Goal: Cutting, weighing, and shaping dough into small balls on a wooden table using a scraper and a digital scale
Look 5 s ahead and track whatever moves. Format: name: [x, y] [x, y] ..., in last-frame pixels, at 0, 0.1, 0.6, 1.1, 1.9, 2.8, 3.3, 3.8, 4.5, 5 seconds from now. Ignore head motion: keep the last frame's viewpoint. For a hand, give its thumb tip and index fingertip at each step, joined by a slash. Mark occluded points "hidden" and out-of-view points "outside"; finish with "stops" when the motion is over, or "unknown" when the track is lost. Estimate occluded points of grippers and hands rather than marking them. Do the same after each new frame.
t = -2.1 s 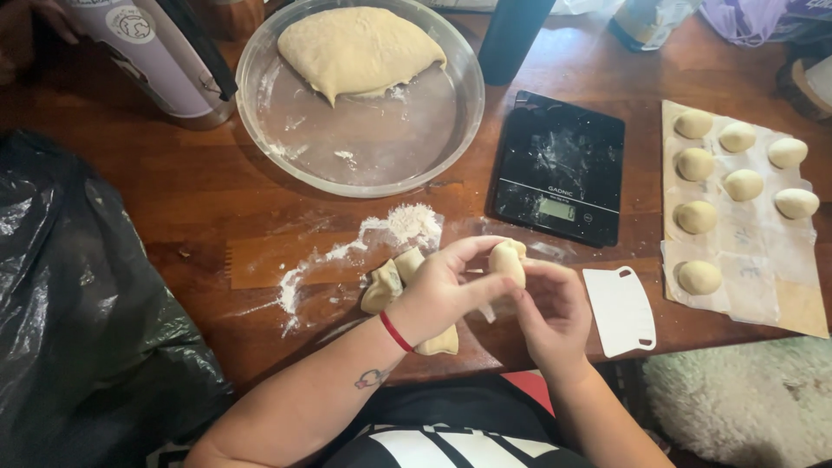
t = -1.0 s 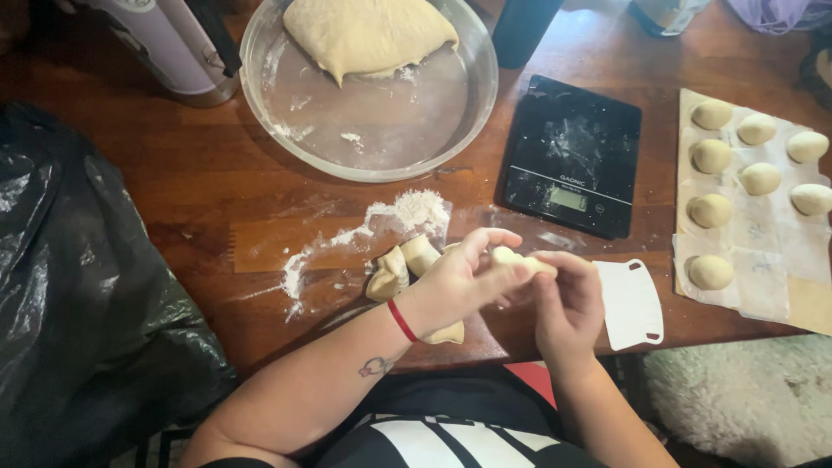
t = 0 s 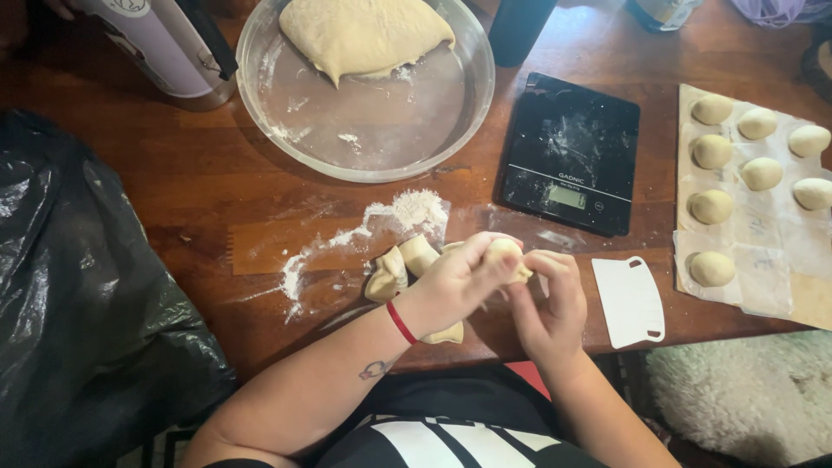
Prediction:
smooth dough ball: [508, 259] [503, 260] [518, 264] [502, 260] [498, 280] [491, 268] [502, 283] [516, 295] [545, 273] [535, 277]
small dough piece: hidden hidden hidden hidden hidden hidden [467, 268] [473, 266] [479, 264] [467, 226]
left hand: [513, 263]/[519, 247] [516, 266]/[520, 248] [523, 282]/[508, 235] [518, 277]/[510, 237] [503, 248]/[522, 255] [508, 260]/[506, 270] [492, 300]/[517, 220] [515, 306]/[548, 256] [478, 268]/[474, 246] [478, 234]/[471, 207]
right hand: [511, 280]/[524, 260] [517, 278]/[529, 261] [542, 278]/[547, 259] [516, 278]/[524, 267] [509, 296]/[521, 274] [508, 294]/[529, 261] [508, 303]/[491, 274] [536, 310]/[511, 287] [548, 286]/[542, 250] [530, 282]/[524, 249]

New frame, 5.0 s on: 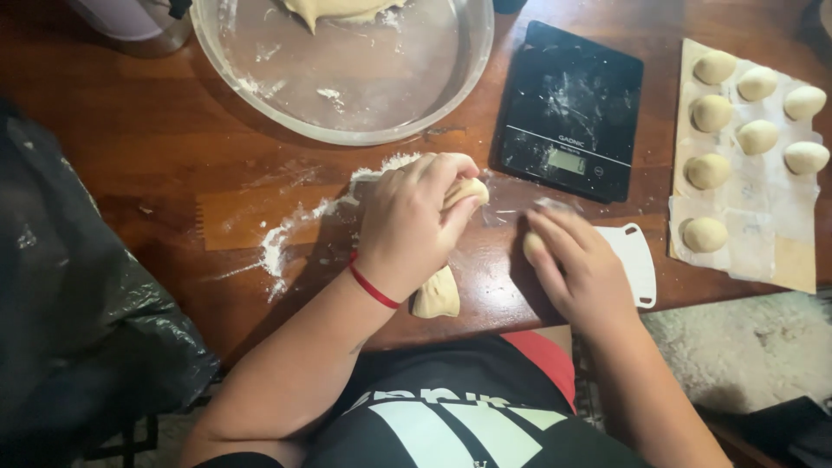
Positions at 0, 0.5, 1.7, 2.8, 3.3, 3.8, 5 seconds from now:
smooth dough ball: [533, 246] [537, 252] [545, 284] [588, 90] [588, 90] [655, 112] [750, 187]
small dough piece: [467, 194] [472, 218] stops
left hand: [479, 202]/[473, 173] [475, 226]/[477, 200] [503, 231]/[501, 203] [505, 226]/[507, 200] [508, 228]/[509, 201] [508, 231]/[512, 206] [513, 244]/[519, 225]
right hand: [530, 252]/[525, 217] [526, 255]/[531, 223] [543, 301]/[542, 255] [663, 85]/[662, 62] [616, 86]/[620, 53] [664, 109]/[663, 90] [755, 248]/[768, 235]

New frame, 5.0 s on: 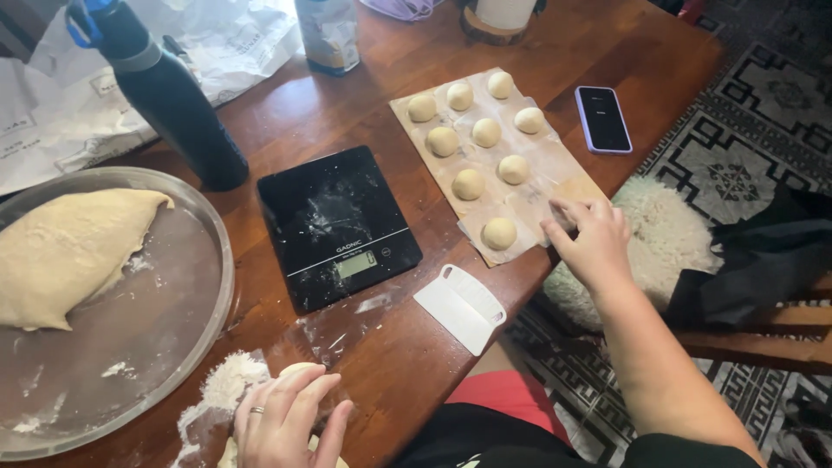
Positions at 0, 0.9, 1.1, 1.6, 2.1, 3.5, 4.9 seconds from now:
small dough piece: [299, 374] [299, 374] [292, 398] [323, 362] [332, 356] [337, 206] [337, 206]
squarish dough chunk: outside outside outside outside outside [342, 391] [315, 374]
left hand: [343, 396]/[333, 379] [141, 445]/[133, 422] [143, 444]/[134, 424] [182, 430]/[176, 411] [290, 412]/[263, 381] [343, 417]/[330, 387] [283, 398]/[287, 367]
right hand: [545, 222]/[550, 202] [341, 400]/[305, 383] [294, 410]/[260, 404] [306, 382]/[290, 370] [317, 365]/[308, 359] [342, 407]/[329, 392] [347, 202]/[349, 185]

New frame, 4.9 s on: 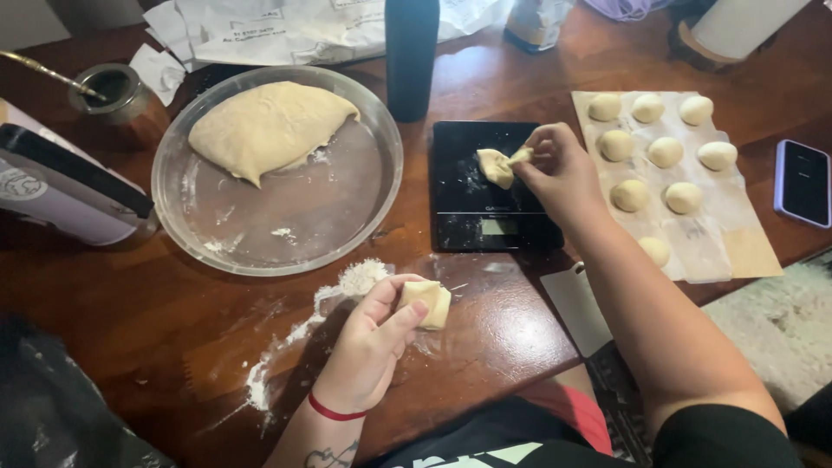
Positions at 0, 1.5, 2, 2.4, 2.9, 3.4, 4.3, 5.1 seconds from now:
squarish dough chunk: [425, 304] [460, 337] [459, 336] [462, 337] [465, 344] [469, 347] [421, 298] [349, 252]
left hand: [421, 304]/[425, 283] [474, 344]/[468, 321] [468, 342]/[464, 314] [466, 343]/[465, 323] [470, 345]/[471, 330] [471, 346]/[472, 335] [417, 304]/[416, 283] [338, 267]/[333, 236]
right hand: [517, 164]/[527, 149] [488, 349]/[483, 327] [481, 338]/[481, 325] [534, 240]/[534, 236] [502, 165]/[498, 164] [504, 163]/[503, 159] [610, 128]/[601, 128] [481, 182]/[484, 153]

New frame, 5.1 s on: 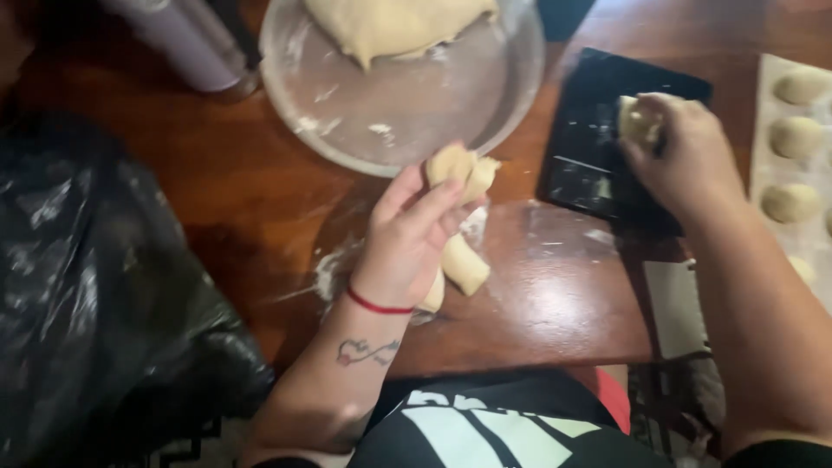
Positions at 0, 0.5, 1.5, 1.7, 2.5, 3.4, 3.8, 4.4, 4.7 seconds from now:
small dough piece: [637, 124] [582, 252] [603, 279] [589, 305] [590, 295] [523, 190] [537, 238] [587, 234] [589, 248]
squarish dough chunk: [462, 173] [456, 167] [529, 312] stops
left hand: [458, 186]/[457, 150] [448, 180]/[432, 150] [555, 331]/[563, 297] [585, 340]/[608, 271] [585, 317]/[588, 266] [443, 178]/[469, 164] [447, 182]/[475, 172] [501, 201]/[508, 185] [562, 272]/[552, 209]
right hand: [624, 137]/[641, 102] [599, 268]/[596, 232] [619, 287]/[613, 263] [612, 308]/[595, 285] [607, 297]/[601, 282] [537, 210]/[534, 183] [568, 244]/[546, 244] [614, 238]/[608, 225] [616, 255]/[612, 229]

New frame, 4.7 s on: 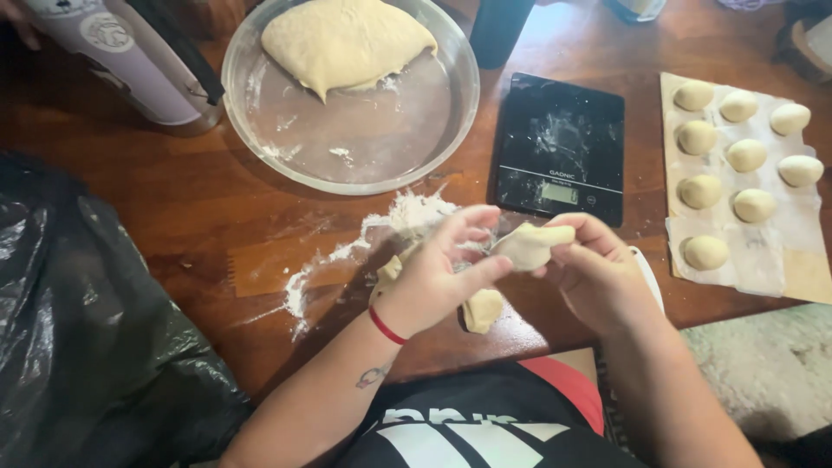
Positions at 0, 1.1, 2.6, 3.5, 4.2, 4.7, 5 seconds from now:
small dough piece: [530, 244] [478, 233] [497, 229] [482, 249] [487, 238] [482, 246] [480, 254]
left hand: [507, 265]/[493, 211] [502, 256]/[485, 205] [496, 237]/[479, 206] [487, 223]/[502, 209] [505, 257]/[491, 214] [495, 239]/[499, 224] [476, 220]/[490, 203]
right hand: [554, 247]/[547, 225] [490, 250]/[507, 221] [503, 251]/[512, 230] [477, 273]/[490, 237] [498, 253]/[503, 236] [488, 264]/[502, 238] [484, 272]/[489, 247]

